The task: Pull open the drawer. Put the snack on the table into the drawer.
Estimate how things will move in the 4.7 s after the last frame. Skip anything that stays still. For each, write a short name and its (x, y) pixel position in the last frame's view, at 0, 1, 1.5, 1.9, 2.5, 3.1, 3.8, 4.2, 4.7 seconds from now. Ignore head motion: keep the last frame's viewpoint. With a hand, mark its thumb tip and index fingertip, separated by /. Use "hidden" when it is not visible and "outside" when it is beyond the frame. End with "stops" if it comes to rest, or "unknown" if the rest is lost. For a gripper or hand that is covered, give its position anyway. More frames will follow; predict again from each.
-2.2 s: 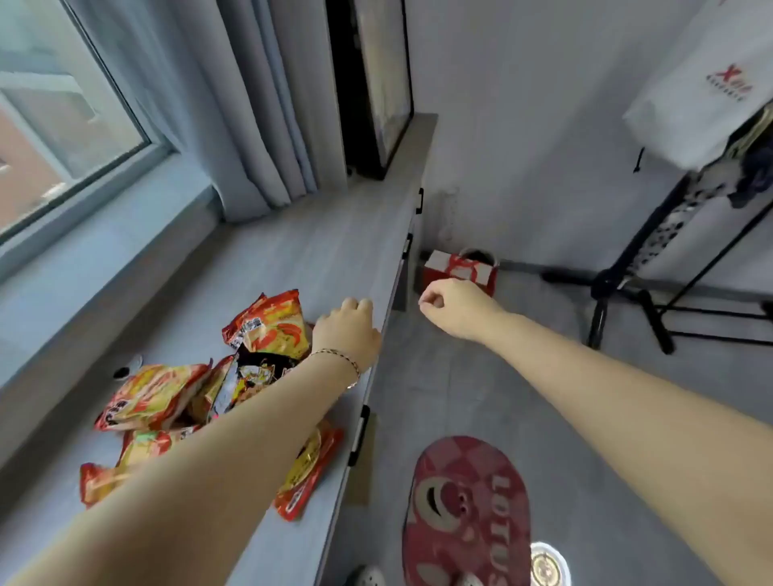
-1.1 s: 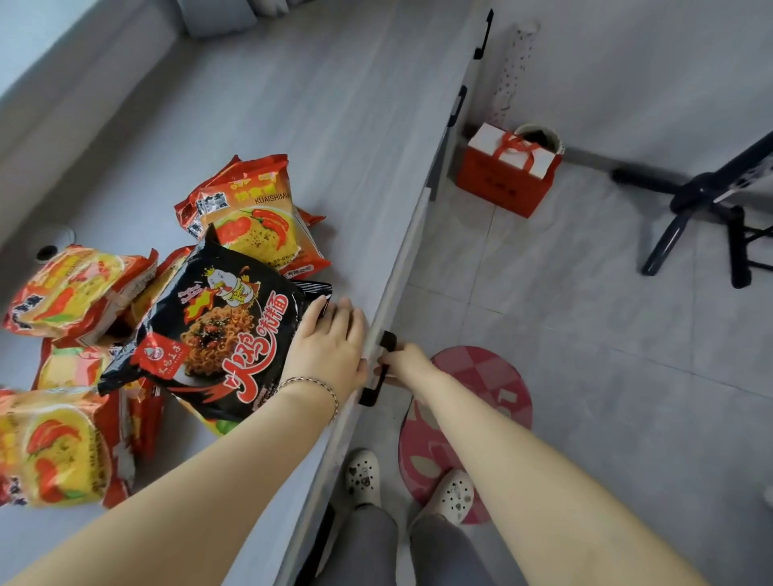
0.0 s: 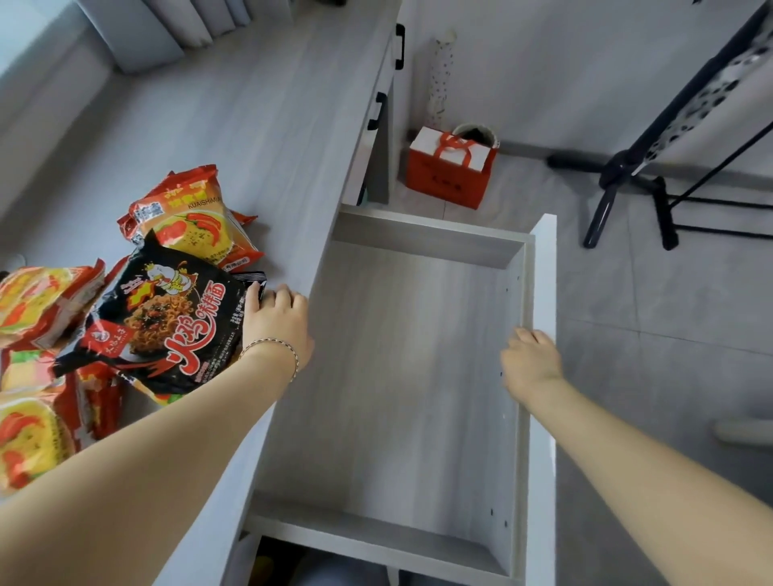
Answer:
grey wooden drawer: (405, 387) (429, 378) stops
black noodle packet: (163, 317) (202, 326) (390, 327) (451, 367) (443, 373) (447, 391) stops
orange noodle packet: (157, 391) (157, 391) (218, 360) (363, 375) (377, 402) (383, 412) stops
orange noodle packet: (193, 221) (193, 221) (193, 221) (193, 221) (193, 221) (200, 223) (409, 297) (452, 331) (458, 327)
orange noodle packet: (127, 301) (127, 301) (127, 301) (127, 301) (127, 301) (141, 301) (223, 261) (359, 336) (305, 344)
left hand: (309, 327)/(297, 292) (136, 314)/(144, 320) (230, 382)/(175, 331) (376, 384)/(333, 357) (345, 375)/(336, 356) (205, 344)/(155, 290) (264, 312)/(252, 306) (366, 358)/(386, 335) (212, 265)/(208, 248)
right hand: (508, 366)/(505, 354) (211, 290)/(253, 286) (405, 305)/(419, 306) (458, 358)/(476, 365) (422, 344)/(422, 321) (169, 262)/(245, 235) (382, 310)/(400, 312) (457, 350)/(464, 350) (290, 265)/(295, 248)

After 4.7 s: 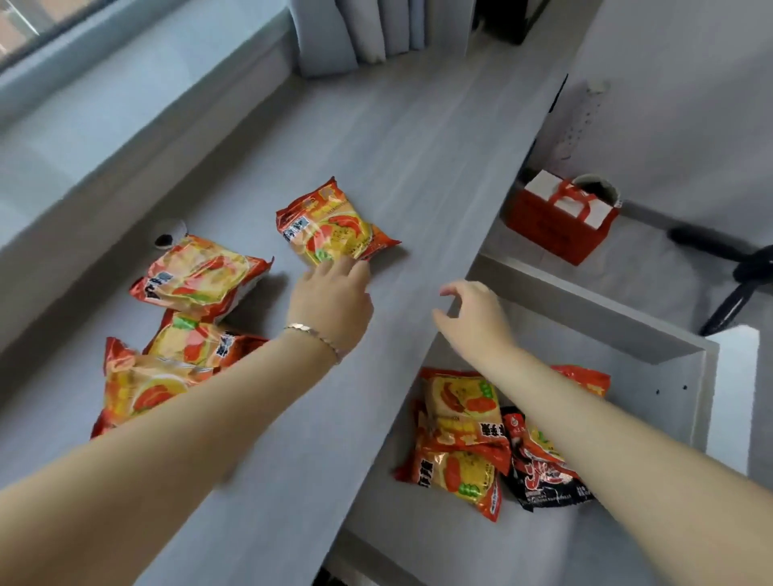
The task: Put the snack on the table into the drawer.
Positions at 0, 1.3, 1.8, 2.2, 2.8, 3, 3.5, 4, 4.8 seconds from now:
orange noodle packet: (332, 227) (578, 392) (524, 336) stops
orange noodle packet: (199, 278) (513, 387) (479, 395) stops
orange noodle packet: (203, 344) (203, 344) (203, 344) (214, 344) (474, 357) (572, 387) (549, 393) stops
orange noodle packet: (151, 389) (151, 389) (151, 389) (165, 410) (382, 405) (440, 432) (477, 462) (403, 519) (396, 517)
left hand: (362, 286)/(359, 266) (495, 425)/(524, 402) (388, 366)/(394, 339) (234, 388)/(173, 327) (450, 430)/(405, 329) (504, 453)/(461, 357) (541, 495)/(493, 403) (406, 525)/(415, 476) (402, 506)/(406, 471)
right hand: (431, 303)/(436, 285) (556, 417)/(591, 398) (464, 370)/(453, 358) (223, 359)/(263, 326) (526, 361)/(534, 353) (616, 403)/(608, 404) (514, 448)/(511, 427) (421, 515)/(415, 490) (498, 562)/(489, 514)

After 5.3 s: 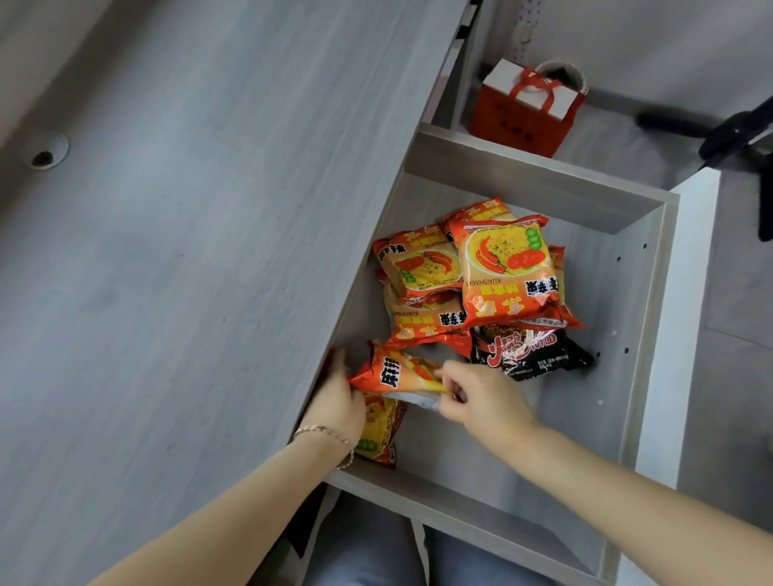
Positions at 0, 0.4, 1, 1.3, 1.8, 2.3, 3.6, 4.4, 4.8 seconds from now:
orange noodle packet: (405, 375) (383, 407) (371, 415) (372, 414) (377, 411) (377, 411) (366, 411) (375, 404) (375, 404)
orange noodle packet: (425, 318) (425, 318) (425, 318) (425, 318) (422, 333) (464, 406) (456, 441) (456, 441) hidden
orange noodle packet: (507, 268) (507, 268) (507, 268) (507, 268) (507, 268) (507, 268) (507, 268) (470, 333) (459, 453)
left hand: (352, 380)/(342, 342) (361, 397)/(365, 345) (349, 425)/(359, 356) (403, 408)/(390, 365) (405, 318)/(382, 341) (463, 400)/(465, 365) (395, 421)/(393, 368) (480, 317)/(430, 313) (465, 444)/(500, 408)
right hand: (439, 393)/(452, 394) (396, 403)/(396, 393) (386, 397)/(381, 376) (424, 379)/(427, 370) (445, 351)/(443, 341) (481, 382)/(491, 330) (462, 382)/(462, 383) (500, 348)/(503, 341) (536, 346)/(534, 350)

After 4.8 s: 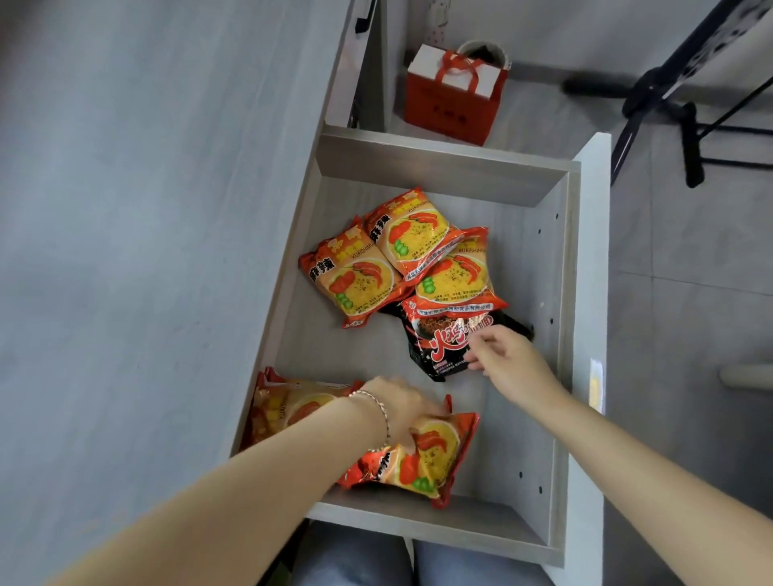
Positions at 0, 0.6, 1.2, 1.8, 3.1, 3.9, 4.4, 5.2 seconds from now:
black noodle packet: (457, 338) (457, 338) (457, 338) (457, 338) (440, 310) (415, 295) stops
orange noodle packet: (457, 275) (457, 275) (457, 275) (437, 267) (315, 322) (325, 336) (327, 335) (318, 343)
orange noodle packet: (413, 234) (413, 234) (413, 234) (413, 234) (413, 234) (386, 230) (375, 279) (329, 271)
orange noodle packet: (353, 275) (353, 273) (324, 333) (328, 343) hidden hidden hidden hidden
orange noodle packet: (413, 453) (396, 446) stops
left hand: (416, 444)/(448, 400) (356, 296)/(335, 312) (339, 349)/(338, 366) (341, 373)/(344, 311) (384, 333)/(364, 275) (372, 347)/(339, 308) (370, 347)/(336, 306) (374, 318)/(349, 269)
right hand: (468, 334)/(465, 340) (435, 308)/(428, 304) (370, 319)/(370, 313) (403, 301)/(399, 283) (419, 336)/(398, 272) (367, 272)/(412, 218) (379, 325)/(390, 270) (388, 254)/(384, 236)

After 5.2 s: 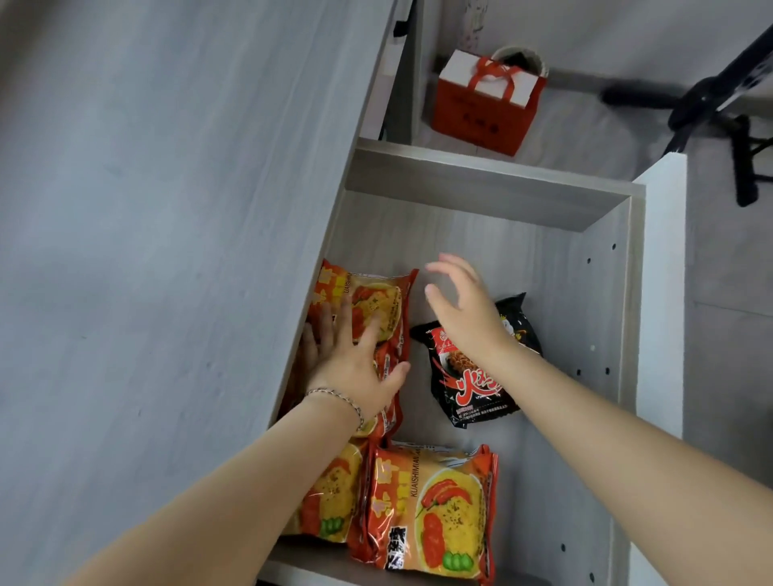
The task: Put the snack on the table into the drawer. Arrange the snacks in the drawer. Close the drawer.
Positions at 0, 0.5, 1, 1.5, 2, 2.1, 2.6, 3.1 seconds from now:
grey wooden drawer: (465, 375) (465, 375) (465, 375) (465, 375) (451, 401) (454, 401) (382, 397) (304, 331)
black noodle packet: (477, 366) (487, 352) (462, 387) (441, 383) (447, 395) (447, 395) (447, 395) hidden
left hand: (405, 358)/(379, 299) (402, 349)/(396, 315) (425, 382)/(409, 318) (394, 388)/(365, 329) (332, 355)/(304, 289) (310, 357)/(283, 297) (277, 365)/(286, 304) (284, 368)/(289, 320)
right hand: (424, 286)/(420, 264) (455, 397)/(492, 304) (464, 359)/(500, 326) (463, 413)/(464, 389) (607, 397)/(662, 371) (602, 405)/(644, 389) (505, 385)/(472, 363) (331, 357)/(304, 317)

